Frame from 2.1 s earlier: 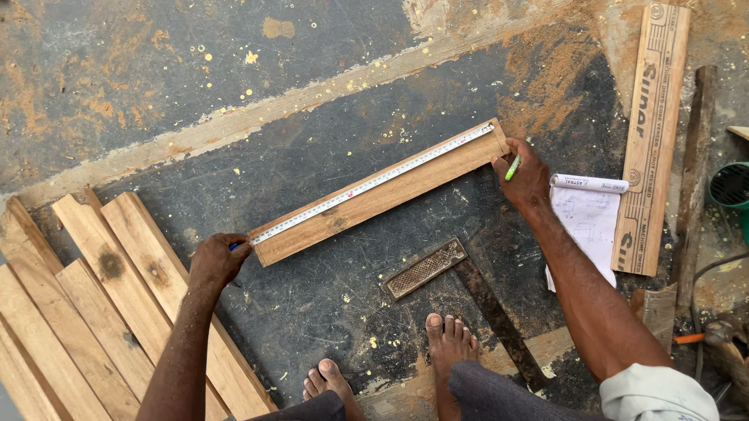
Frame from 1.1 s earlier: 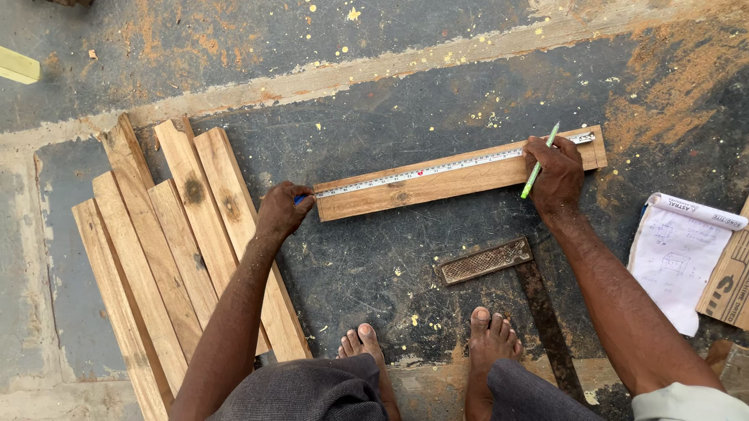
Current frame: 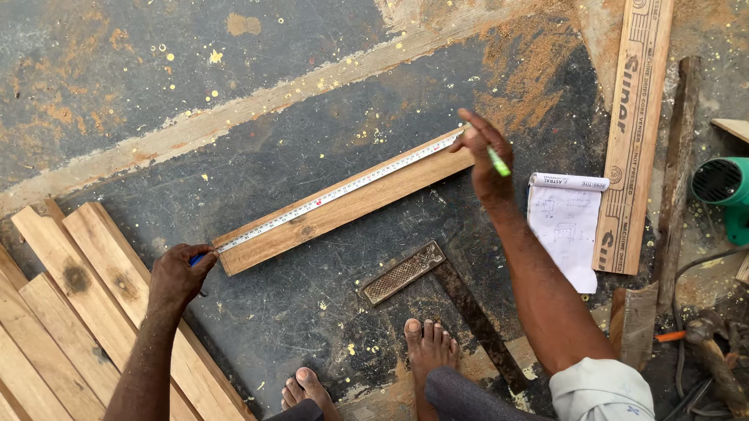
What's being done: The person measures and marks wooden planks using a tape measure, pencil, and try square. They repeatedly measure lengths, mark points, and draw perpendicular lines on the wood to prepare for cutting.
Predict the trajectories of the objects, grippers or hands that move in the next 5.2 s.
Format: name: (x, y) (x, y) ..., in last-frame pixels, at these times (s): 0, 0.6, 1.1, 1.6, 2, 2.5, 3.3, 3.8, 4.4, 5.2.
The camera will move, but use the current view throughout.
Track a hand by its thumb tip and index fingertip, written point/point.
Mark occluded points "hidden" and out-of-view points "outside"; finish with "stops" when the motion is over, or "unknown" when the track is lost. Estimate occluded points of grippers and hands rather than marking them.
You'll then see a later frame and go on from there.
blue tape measure: (197, 258) (193, 265) (192, 265) (193, 263) (191, 263) (192, 263) (196, 259) (197, 261) (204, 248) (257, 247)
green pen: (491, 156) (485, 155) (480, 150) (477, 149) (478, 148) (477, 147) (475, 140) (360, 211) (302, 226) (333, 219)
left hand: (215, 255)/(208, 252) (213, 258)/(206, 255) (213, 258)/(206, 256) (213, 257)/(206, 254) (213, 257)/(206, 255) (213, 257)/(206, 254) (217, 254)/(211, 251) (221, 255)/(214, 250) (222, 242)/(220, 237) (266, 244)/(266, 237)
right hand: (468, 134)/(459, 119) (460, 158)/(453, 157) (452, 156)/(451, 153) (451, 154)/(449, 151) (451, 155)/(449, 151) (451, 154)/(449, 150) (463, 141)/(462, 123) (346, 213)/(342, 204) (293, 224)/(288, 217) (314, 226)/(310, 216)

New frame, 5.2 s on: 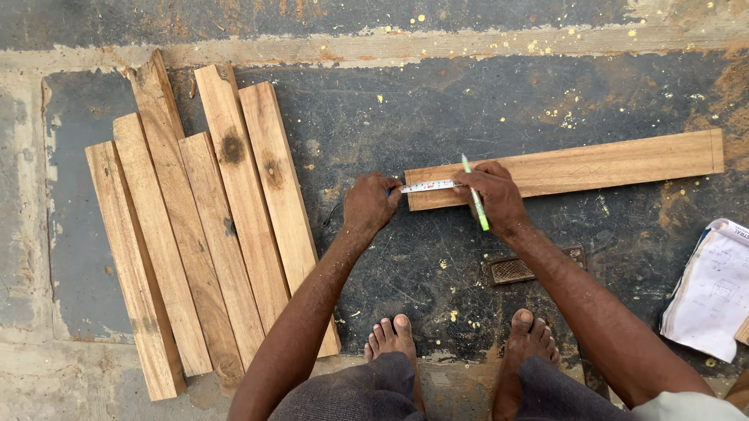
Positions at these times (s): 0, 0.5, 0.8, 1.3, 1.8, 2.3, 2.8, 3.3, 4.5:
blue tape measure: (390, 191) (391, 187) (393, 188) (395, 187) (395, 188) (395, 187) (414, 234) (435, 285) (435, 285)
green pen: (475, 193) (448, 194) (448, 194) (493, 198) (484, 196) (507, 191) (656, 277) (572, 336) (602, 250)
metal try square: (575, 267) (575, 267) (575, 267) (575, 267) (575, 267) (575, 267) (575, 267) (575, 267) (546, 183)
left hand: (399, 191)/(398, 185) (404, 186)/(401, 179) (407, 188)/(399, 182) (406, 189)/(399, 183) (406, 188)/(398, 183) (404, 187)/(399, 182) (447, 277)/(442, 249) (402, 209)/(420, 168) (522, 168)/(525, 146)
right hand: (454, 192)/(452, 181) (432, 191)/(430, 181) (429, 189)/(427, 182) (464, 195)/(462, 190) (457, 193)/(455, 185) (482, 183)/(477, 176) (625, 263)/(646, 256) (545, 335)/(573, 313) (596, 222)/(587, 210)

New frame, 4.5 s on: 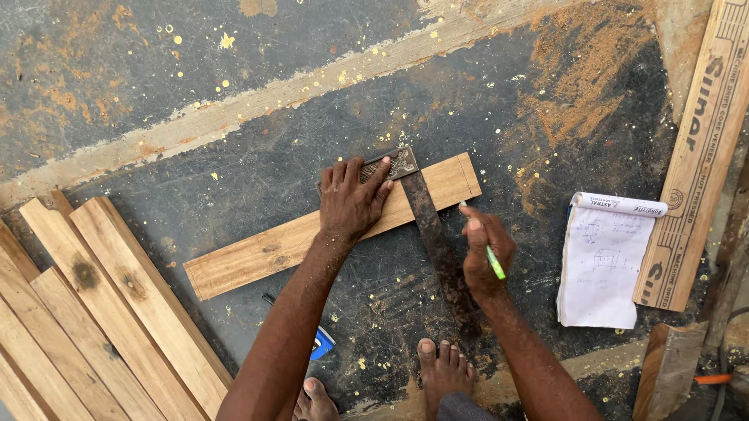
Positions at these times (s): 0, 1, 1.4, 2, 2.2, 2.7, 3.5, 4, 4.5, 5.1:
green pen: (486, 248) (475, 183) (457, 183) (457, 155) (467, 211) (440, 260) (445, 331) (413, 346) (338, 342) (452, 174)
metal try square: (417, 193) (419, 189) (421, 191) (421, 190) (422, 191) (409, 213) (446, 297) stops
long wooden plank with a brown knot: (158, 322) (158, 322) (158, 322) (158, 322) (158, 322) (158, 322) (179, 313) (176, 315) (109, 253) (439, 75)
left hand: (390, 185)/(387, 161) (398, 175)/(395, 147) (399, 180)/(393, 154) (400, 184)/(394, 157) (398, 182)/(394, 155) (378, 219)/(362, 179) (246, 354)/(188, 354) (228, 344)/(208, 345) (247, 322)/(230, 295) (479, 200)/(443, 121)
right hand: (471, 222)/(464, 209) (455, 176)/(456, 167) (446, 183)/(446, 167) (445, 163)/(443, 153) (454, 209)/(451, 196) (427, 273)/(444, 238) (433, 323)/(434, 310) (399, 346)/(400, 337) (325, 353)/(315, 303) (432, 182)/(430, 154)

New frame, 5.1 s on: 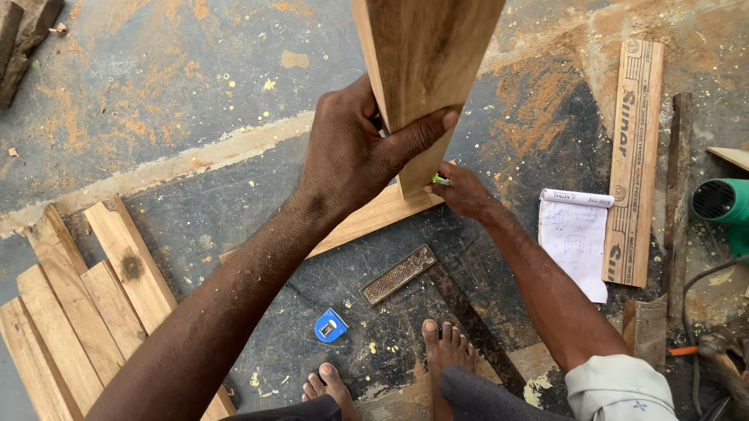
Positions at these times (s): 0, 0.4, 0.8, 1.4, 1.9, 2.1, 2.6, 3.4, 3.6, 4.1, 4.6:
green pen: (440, 180) (428, 181) (427, 181) (438, 200) (437, 203) (435, 198) (431, 185) (459, 191) (447, 189) (415, 190) (423, 189)
long wooden plank with a brown knot: (424, 82) (443, 81) (430, 74) (459, 104) (466, 114) (457, 106) (430, 87) (431, 81) (432, 83) (429, 42) (437, 59)
left hand: (447, 121)/(426, 90) (469, 116)/(446, 72) (461, 103)/(439, 52) (484, 141)/(465, 80) (485, 160)/(469, 93) (479, 151)/(462, 85) (460, 114)/(438, 55) (457, 109)/(437, 51) (450, 114)/(425, 45) (427, 81)/(416, 38) (433, 97)/(423, 47)
right hand: (425, 188)/(422, 166) (414, 189)/(417, 177) (415, 191)/(423, 182) (429, 206)/(428, 192) (430, 209)/(436, 199) (426, 202)/(430, 192) (421, 193)/(423, 180) (438, 201)/(443, 182) (426, 204)/(437, 175) (394, 194)/(425, 172) (399, 197)/(438, 158)

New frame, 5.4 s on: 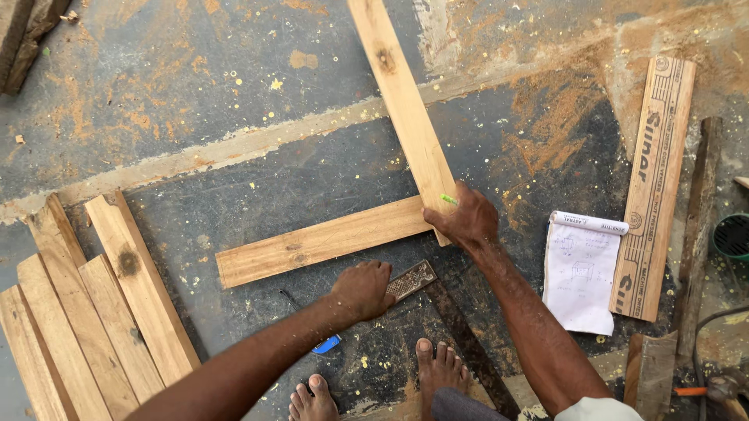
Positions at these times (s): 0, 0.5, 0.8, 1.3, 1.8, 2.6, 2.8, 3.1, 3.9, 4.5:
blue tape measure: (326, 344) (333, 337) (406, 300) (368, 238) (367, 241) (360, 242) (333, 237) (186, 331) outside outside
green pen: (449, 200) (486, 279) (442, 287) (456, 215) (455, 215) (453, 225) (440, 229) (394, 253) (272, 317) (252, 323)
long wooden plank with a brown knot: (401, 99) (398, 128) (398, 128) (398, 128) (398, 128) (398, 128) (392, 120) (381, 60) (356, 81) (333, 100)
notched wooden plank with a dark knot: (147, 304) (147, 304) (147, 304) (147, 304) (147, 304) (147, 304) (147, 304) (147, 304) (147, 304) (164, 269)
left hand: (396, 303)/(382, 275) (346, 353)/(339, 327) (415, 315)/(396, 286) (374, 239)/(368, 239) (377, 240)/(370, 239) (369, 241)/(365, 240) (350, 234)/(349, 235) (234, 305)/(237, 309) (222, 393)/(224, 392) (209, 361)/(211, 362)
right hand: (426, 215)/(453, 191) (466, 264)/(467, 264) (409, 305)/(416, 297) (444, 216)/(452, 209) (448, 215)/(454, 208) (433, 234)/(465, 215) (425, 243)/(454, 216) (448, 192)/(462, 166) (262, 333)/(275, 327) (249, 361)/(261, 316)

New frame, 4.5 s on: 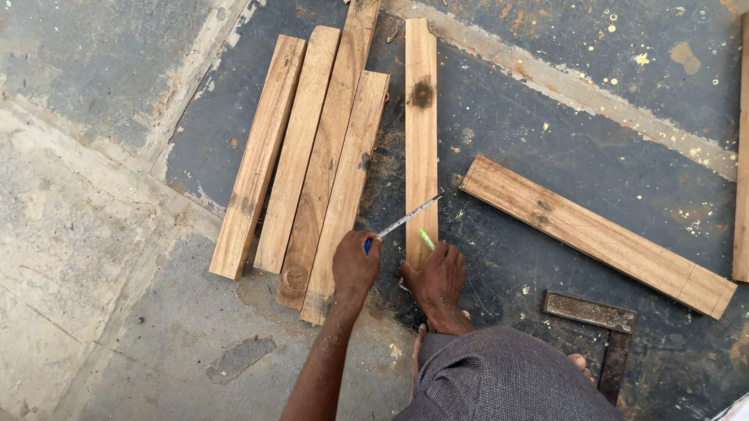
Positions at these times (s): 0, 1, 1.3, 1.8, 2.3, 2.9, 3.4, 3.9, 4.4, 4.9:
blue tape measure: (367, 246) (367, 233) (366, 236) (346, 275) (322, 291) (344, 337) (341, 259) (339, 249) (352, 250) (348, 252)
green pen: (427, 240) (458, 235) (457, 235) (437, 279) (441, 235) (385, 262) (442, 240) (454, 237) stops
notched wooden plank with a dark knot: (421, 146) (432, 142) (431, 142) (449, 136) (429, 134) (420, 134) stops
shorter wooden plank with a small dark edge spot: (345, 196) (345, 196) (345, 196) (345, 196) (345, 196) (368, 183) (400, 164) stops
left hand: (379, 238)/(374, 238) (379, 233)/(372, 229) (378, 234)/(371, 235) (359, 259)/(357, 262) (328, 270)/(330, 274) (343, 311)/(347, 312) (358, 252)/(351, 254) (355, 247)/(346, 250) (364, 248)/(357, 249) (360, 251)/(354, 252)
right hand: (403, 264)/(438, 241) (425, 255)/(464, 233) (422, 255)/(461, 233) (465, 232)/(430, 234) (410, 249)/(446, 240) (366, 275)/(373, 274) (431, 240)/(432, 227) (440, 239)/(439, 229) stops

